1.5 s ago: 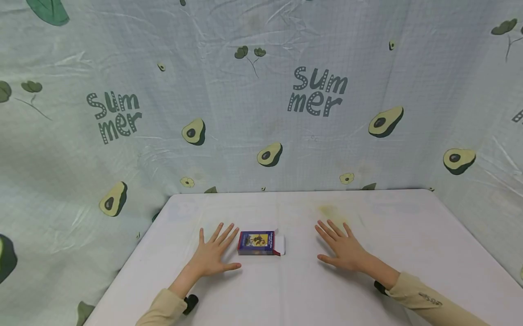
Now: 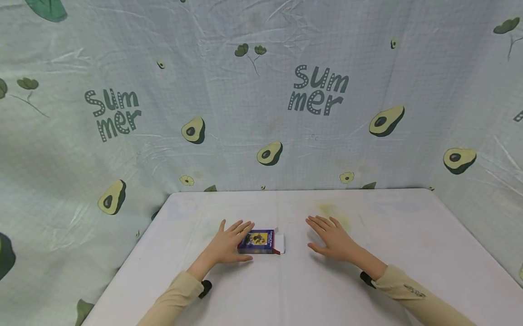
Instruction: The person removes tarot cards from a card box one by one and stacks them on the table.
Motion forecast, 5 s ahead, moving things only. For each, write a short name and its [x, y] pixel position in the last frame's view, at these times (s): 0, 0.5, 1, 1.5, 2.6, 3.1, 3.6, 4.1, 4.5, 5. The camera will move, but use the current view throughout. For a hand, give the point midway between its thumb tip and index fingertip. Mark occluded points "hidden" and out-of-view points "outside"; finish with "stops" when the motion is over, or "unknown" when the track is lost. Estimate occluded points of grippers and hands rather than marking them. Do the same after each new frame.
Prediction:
purple tarot card box: [257, 241] [257, 241] [257, 241] [259, 241] [259, 240] [262, 240] [263, 240] [265, 243] [266, 243] [269, 243]
left hand: [250, 240] [251, 241] [252, 242] [255, 241] [256, 241] [259, 241] [260, 242] [261, 245] [262, 245] [265, 246]
right hand: [304, 232] [302, 230] [299, 231] [299, 232] [295, 232] [291, 233] [290, 231] [290, 232] [290, 237] [289, 242]

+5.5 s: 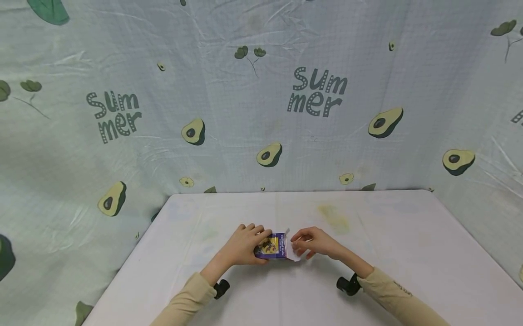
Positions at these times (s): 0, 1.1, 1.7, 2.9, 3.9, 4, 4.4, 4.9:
blue-backed tarot card: hidden hidden hidden [291, 250] [295, 252] [296, 253] [298, 254] [302, 254]
right hand: [289, 243] [285, 246] [286, 247] [290, 245] [299, 245] [300, 245] [307, 247] [313, 245]

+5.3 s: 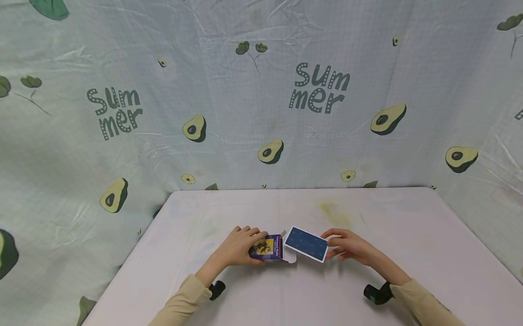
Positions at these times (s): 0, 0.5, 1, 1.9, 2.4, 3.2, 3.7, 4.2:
blue-backed tarot card: [306, 244] [311, 235] [315, 230] [320, 232] stops
right hand: [320, 240] [325, 237] [327, 234] [330, 240] [330, 241] [333, 243] stops

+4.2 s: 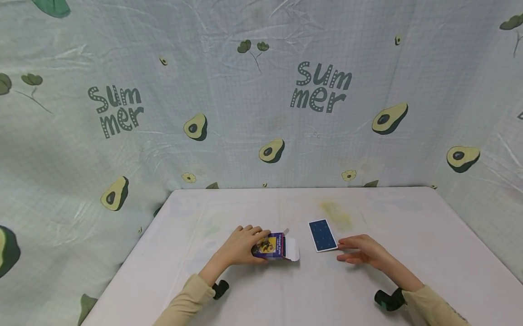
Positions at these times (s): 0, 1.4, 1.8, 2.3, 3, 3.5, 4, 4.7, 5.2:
right hand: [336, 242] [328, 238] [323, 235] [313, 234] [300, 236] [296, 238] [292, 238] [292, 240] [290, 243]

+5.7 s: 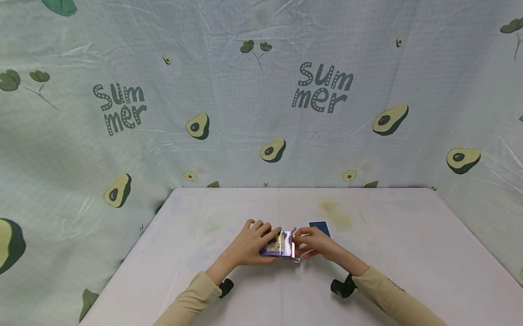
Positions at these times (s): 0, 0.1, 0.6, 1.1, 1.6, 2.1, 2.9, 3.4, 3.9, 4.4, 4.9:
purple tarot card box: [277, 244] [277, 243] [277, 244] [276, 244] [276, 245] [275, 246] [275, 248] [275, 248] [271, 247] [268, 246] [265, 246]
blue-backed tarot card: hidden hidden hidden [295, 249] [296, 249] [297, 251] [299, 252] [300, 254] [302, 253] [305, 250] [309, 244]
left hand: [276, 244] [276, 244] [276, 245] [275, 245] [275, 246] [274, 247] [273, 248] [273, 249] [271, 248] [267, 248] [265, 247]
right hand: [289, 240] [289, 240] [292, 240] [295, 240] [297, 240] [300, 240] [306, 242] [308, 243] [313, 242] [320, 243] [325, 242]

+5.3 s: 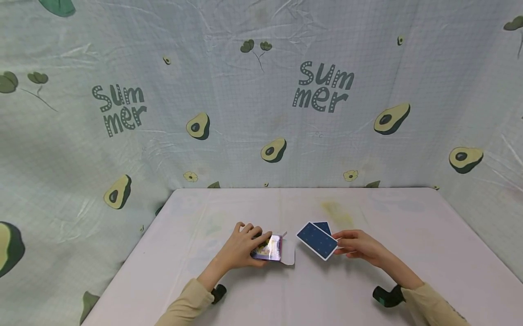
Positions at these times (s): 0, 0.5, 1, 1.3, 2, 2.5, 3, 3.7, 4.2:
blue-backed tarot card: [317, 241] [322, 234] [328, 231] [329, 229] [327, 233] stops

